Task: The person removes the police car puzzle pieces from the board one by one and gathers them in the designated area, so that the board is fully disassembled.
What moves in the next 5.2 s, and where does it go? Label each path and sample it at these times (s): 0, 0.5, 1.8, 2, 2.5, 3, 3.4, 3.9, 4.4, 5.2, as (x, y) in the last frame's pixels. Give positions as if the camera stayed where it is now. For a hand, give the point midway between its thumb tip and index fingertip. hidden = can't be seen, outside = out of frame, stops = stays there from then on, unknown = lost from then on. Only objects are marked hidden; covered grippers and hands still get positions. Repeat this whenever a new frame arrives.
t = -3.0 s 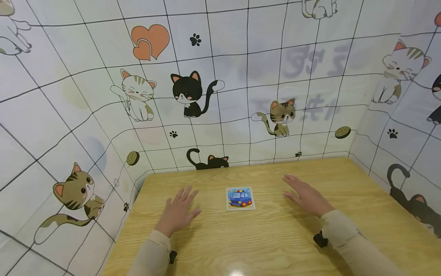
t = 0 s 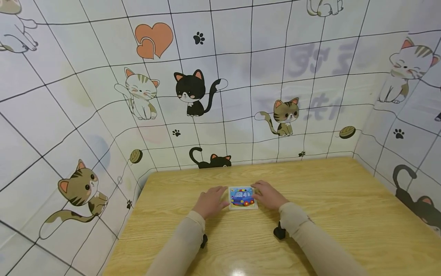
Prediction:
left hand: (231, 195) (234, 197) (236, 199) stops

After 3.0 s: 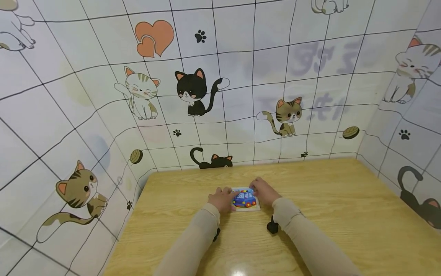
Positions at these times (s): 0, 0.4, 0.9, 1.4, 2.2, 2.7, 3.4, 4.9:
light blue corner puzzle piece: (250, 191) (250, 191) (250, 191) (250, 191) (250, 190) (251, 190) (251, 189) (277, 187)
right hand: (254, 191) (253, 191) (254, 191) (254, 191) (254, 191) (254, 190) (254, 190) (281, 186)

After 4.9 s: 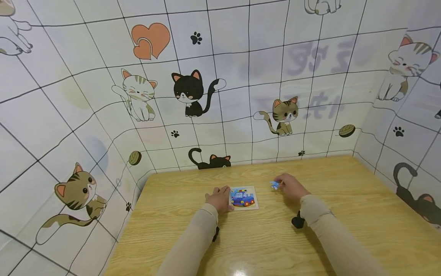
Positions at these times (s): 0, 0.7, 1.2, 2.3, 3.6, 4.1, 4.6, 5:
light blue corner puzzle piece: (274, 186) (284, 184) (293, 185) (304, 184) stops
right hand: (279, 184) (288, 183) (297, 185) (309, 183) (266, 180) (251, 187) (249, 190) (249, 192)

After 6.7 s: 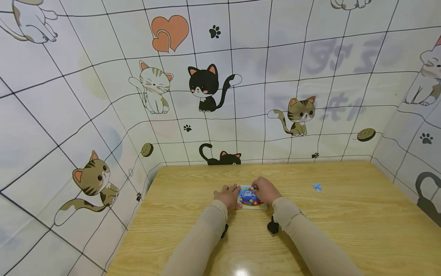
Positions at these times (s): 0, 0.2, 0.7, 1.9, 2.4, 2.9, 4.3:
puzzle piece with police siren lights: (250, 189) (251, 189) (251, 188) (266, 186) (275, 185) (287, 182) (298, 186)
right hand: (254, 190) (254, 189) (254, 189) (271, 186) (280, 186) (290, 183) (304, 188)

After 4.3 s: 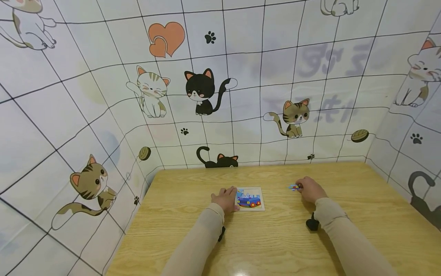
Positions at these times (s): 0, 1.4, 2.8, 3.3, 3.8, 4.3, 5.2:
right hand: (300, 188) (251, 193) (245, 194) (246, 195) (244, 192) stops

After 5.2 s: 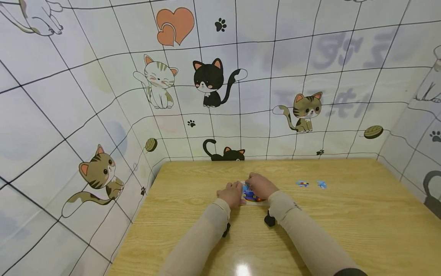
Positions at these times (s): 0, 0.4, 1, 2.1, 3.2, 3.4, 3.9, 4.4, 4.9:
light blue corner puzzle piece: (245, 186) (246, 187) (247, 187) (260, 182) (279, 183) (282, 185) stops
right hand: (250, 187) (250, 187) (250, 188) (265, 182) (284, 184) (286, 184) (289, 182) (280, 186) (264, 197)

